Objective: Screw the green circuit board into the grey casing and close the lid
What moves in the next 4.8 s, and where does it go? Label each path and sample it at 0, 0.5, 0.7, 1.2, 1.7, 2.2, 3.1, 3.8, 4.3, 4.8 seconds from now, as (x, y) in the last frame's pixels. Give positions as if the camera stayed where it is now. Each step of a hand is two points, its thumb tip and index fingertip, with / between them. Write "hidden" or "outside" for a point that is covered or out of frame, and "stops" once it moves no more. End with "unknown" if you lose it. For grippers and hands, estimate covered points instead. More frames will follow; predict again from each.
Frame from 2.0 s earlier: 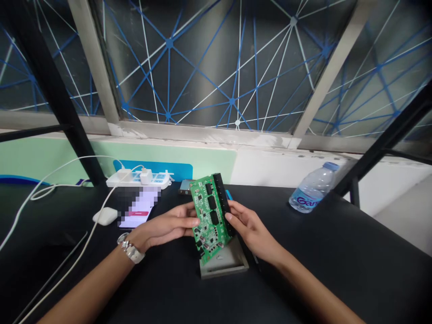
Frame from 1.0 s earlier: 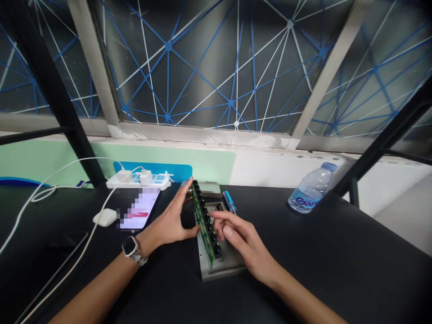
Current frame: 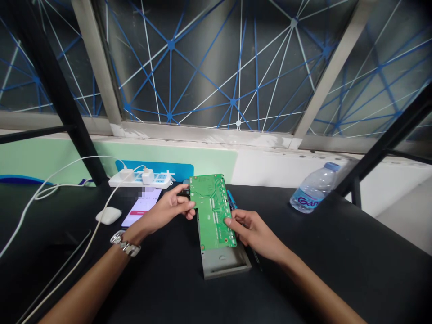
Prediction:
green circuit board: (213, 212) (211, 204) (211, 201) (209, 222) (215, 225) (213, 229) (215, 223) (216, 217) (217, 225) (219, 224)
left hand: (195, 203)/(195, 187) (182, 184)/(197, 190) (181, 184)/(195, 190) (198, 209)/(202, 198) (206, 220)/(212, 197) (211, 232)/(218, 200) (212, 223)/(209, 190) (199, 209)/(204, 188) (208, 216)/(215, 201) (212, 217)/(217, 199)
right hand: (226, 220)/(236, 231) (226, 217)/(227, 222) (227, 218)/(223, 220) (231, 220)/(224, 197) (223, 224)/(221, 197) (222, 232)/(217, 199) (224, 241)/(218, 201) (229, 223)/(221, 198) (222, 248)/(211, 202) (221, 250)/(210, 202)

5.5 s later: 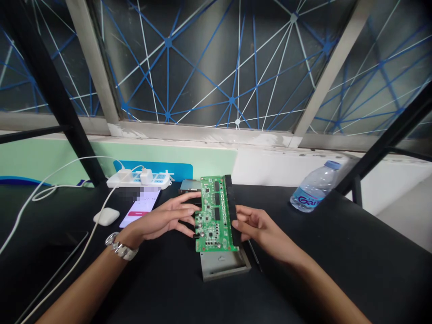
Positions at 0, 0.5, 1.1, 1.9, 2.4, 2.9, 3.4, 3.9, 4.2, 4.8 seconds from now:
green circuit board: (217, 214) (216, 217) (216, 220) (210, 222) (207, 221) (216, 213) (218, 222) (207, 220) (208, 219) (203, 223)
left hand: (193, 212)/(204, 195) (199, 230)/(221, 229) (209, 246)/(215, 198) (201, 217)/(194, 178) (199, 212)/(192, 175) (199, 212)/(193, 218) (190, 204)/(193, 215) (198, 204)/(196, 211) (201, 202)/(205, 205) (208, 209)/(214, 201)
right hand: (231, 226)/(220, 209) (231, 224)/(219, 204) (229, 217)/(224, 192) (218, 251)/(214, 204) (217, 253)/(213, 206) unknown

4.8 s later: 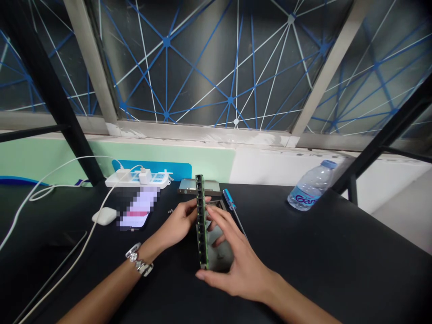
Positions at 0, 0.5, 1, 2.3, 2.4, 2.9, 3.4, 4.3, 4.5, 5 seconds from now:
green circuit board: (202, 221) (212, 212) (215, 229) (210, 216) (211, 213) (208, 220) (211, 226) (220, 208) (211, 211) (216, 216)
left hand: (207, 208)/(212, 200) (200, 211)/(209, 197) (213, 222)/(212, 192) (199, 201)/(199, 186) (194, 200)/(198, 184) (198, 205)/(203, 193) (206, 214)/(210, 192) (201, 206)/(198, 179) (200, 205)/(198, 179) (203, 220)/(217, 218)
right hand: (203, 275)/(209, 209) (225, 219)/(224, 196) (214, 230)/(210, 202) (221, 228)/(214, 217) (225, 222)/(215, 216) (218, 227)/(209, 208) (212, 258)/(212, 199) (228, 227)/(217, 200) (228, 216)/(217, 202) (229, 215)/(219, 200)

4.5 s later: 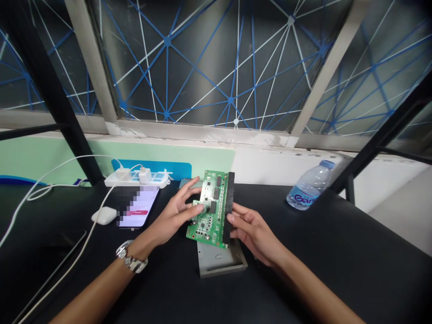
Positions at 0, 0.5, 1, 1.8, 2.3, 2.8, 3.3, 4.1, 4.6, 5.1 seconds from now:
green circuit board: (213, 210) (217, 215) (209, 212) (209, 226) (210, 209) (212, 203) (210, 227) (219, 225) (207, 219) (200, 222)
left hand: (201, 204)/(199, 178) (205, 219)/(218, 217) (210, 244)/(221, 209) (201, 217)/(195, 175) (199, 211)/(189, 177) (199, 206)/(200, 203) (198, 212)/(200, 199) (212, 216)/(217, 206) (205, 208)/(210, 201) (212, 209)/(214, 199)
right hand: (229, 215)/(218, 201) (231, 213)/(220, 199) (229, 217)/(225, 191) (217, 253)/(213, 220) (225, 222)/(228, 219) (225, 216)/(230, 215) (230, 215)/(228, 199) (224, 221)/(225, 200) (227, 245)/(225, 193) (217, 275)/(215, 203)

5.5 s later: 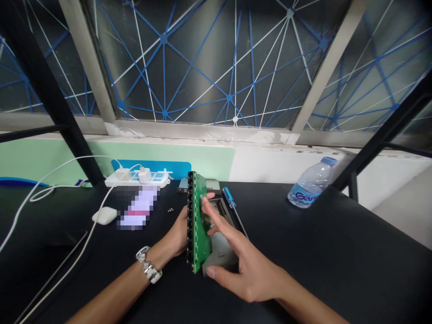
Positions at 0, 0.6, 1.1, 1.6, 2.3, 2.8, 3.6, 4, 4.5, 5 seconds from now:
green circuit board: (196, 221) (206, 216) (207, 216) (226, 228) (208, 230) (210, 240) (211, 243) stops
left hand: (207, 205)/(213, 196) (207, 206)/(211, 199) (202, 203)/(209, 193) (211, 217)/(221, 201) (202, 206)/(197, 194) (202, 217)/(198, 201) (200, 215)/(202, 208) (200, 215)/(202, 211) (200, 215)/(202, 212) (200, 216)/(202, 218)
right hand: (212, 272)/(212, 202) (221, 261)/(206, 210) (225, 217)/(225, 201) (227, 236)/(225, 203) (225, 219)/(222, 202) (226, 228)/(219, 211) (227, 229)/(218, 214) (227, 231)/(219, 218) (230, 231)/(221, 226) (213, 229)/(217, 231)

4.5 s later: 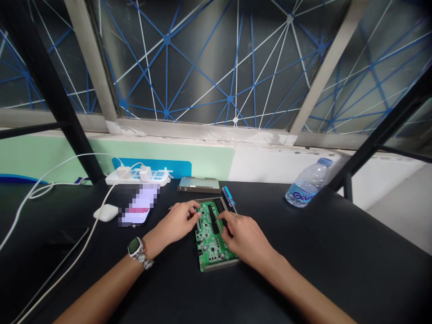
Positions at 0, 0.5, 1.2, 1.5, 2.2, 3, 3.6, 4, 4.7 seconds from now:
grey casing tray: (220, 237) (220, 237) (220, 235) (220, 235) (218, 234) (210, 231) stops
blue-handled screwdriver: (232, 203) (232, 203) (232, 203) (232, 203) (232, 203) (235, 214) (240, 196) (252, 197) (254, 197)
left hand: (201, 212)/(203, 210) (201, 214)/(202, 215) (180, 201)/(183, 204) (171, 205)/(175, 206) (169, 207)/(172, 209) (199, 205)/(199, 209) (198, 199)/(195, 210) stops
right hand: (230, 228)/(221, 223) (214, 226)/(218, 229) (234, 228)/(234, 218) (234, 230)/(232, 222) (233, 239)/(226, 220) (230, 213)/(232, 212) (234, 200)/(238, 204) (238, 199)/(238, 199) (239, 200)/(234, 200)

